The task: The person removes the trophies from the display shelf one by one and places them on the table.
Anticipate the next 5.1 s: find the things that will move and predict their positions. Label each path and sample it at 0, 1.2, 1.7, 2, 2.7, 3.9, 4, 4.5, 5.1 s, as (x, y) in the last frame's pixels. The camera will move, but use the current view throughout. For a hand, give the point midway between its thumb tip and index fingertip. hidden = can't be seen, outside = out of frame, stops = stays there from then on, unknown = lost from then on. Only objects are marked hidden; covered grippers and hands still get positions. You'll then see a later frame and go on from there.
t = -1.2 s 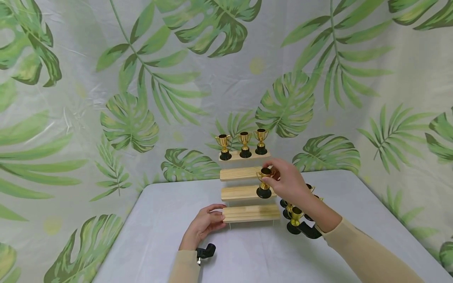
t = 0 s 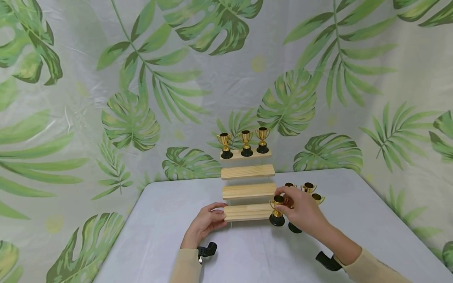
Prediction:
small gold trophy with black base: (277, 211) (278, 230) stops
right hand: (277, 202) (278, 220) (278, 220) (278, 221) (280, 216) (285, 187) (284, 184) (281, 171) (276, 151)

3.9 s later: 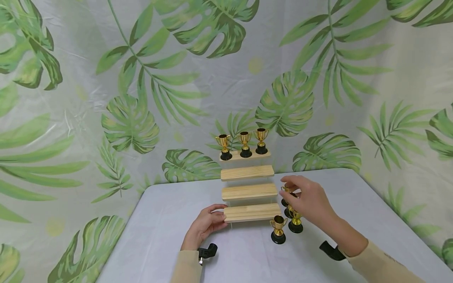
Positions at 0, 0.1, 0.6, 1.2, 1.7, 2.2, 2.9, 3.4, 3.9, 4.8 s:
right hand: (283, 187) (282, 184) (279, 171) (274, 152) (272, 139) (267, 129) (262, 130) stops

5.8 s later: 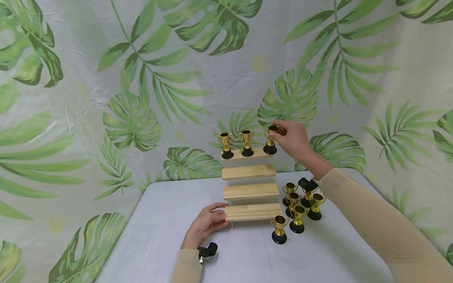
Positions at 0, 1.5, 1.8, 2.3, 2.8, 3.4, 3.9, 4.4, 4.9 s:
small gold trophy with black base: (271, 140) (302, 171) (308, 182) (317, 192) (324, 205) (324, 215) (325, 220) stops
right hand: (272, 130) (302, 162) (307, 172) (317, 182) (325, 194) (325, 205) (324, 210) stops

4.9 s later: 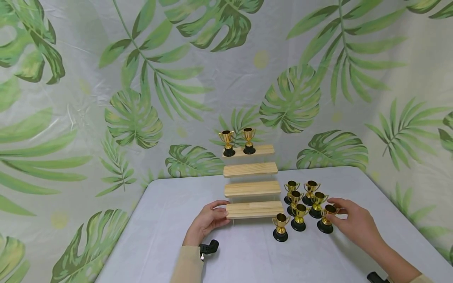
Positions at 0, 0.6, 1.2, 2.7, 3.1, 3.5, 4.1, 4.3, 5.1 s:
right hand: (327, 207) (330, 200) (328, 188) (296, 158) (289, 147) (279, 136) (266, 127) (261, 125) (250, 129)

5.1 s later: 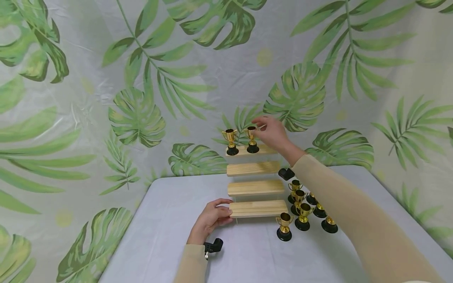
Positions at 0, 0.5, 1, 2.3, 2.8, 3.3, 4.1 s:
small gold trophy with black base: (253, 140) (252, 140) (252, 141) (253, 141) (260, 144) (269, 146) (287, 159)
right hand: (254, 127) (251, 131) (251, 131) (251, 133) (258, 134) (268, 137) (286, 149)

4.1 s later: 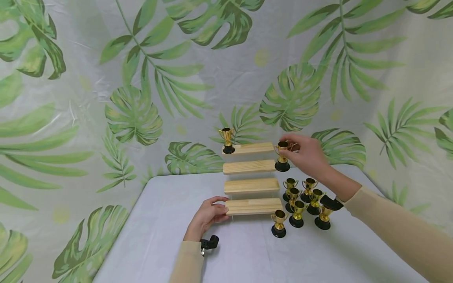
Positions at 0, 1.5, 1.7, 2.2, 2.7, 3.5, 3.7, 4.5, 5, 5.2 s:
small gold trophy with black base: (282, 156) (301, 187) (302, 192) (305, 206) (304, 217) (304, 226) (303, 228) stops
right hand: (281, 147) (301, 177) (303, 182) (306, 196) (305, 206) (304, 216) stops

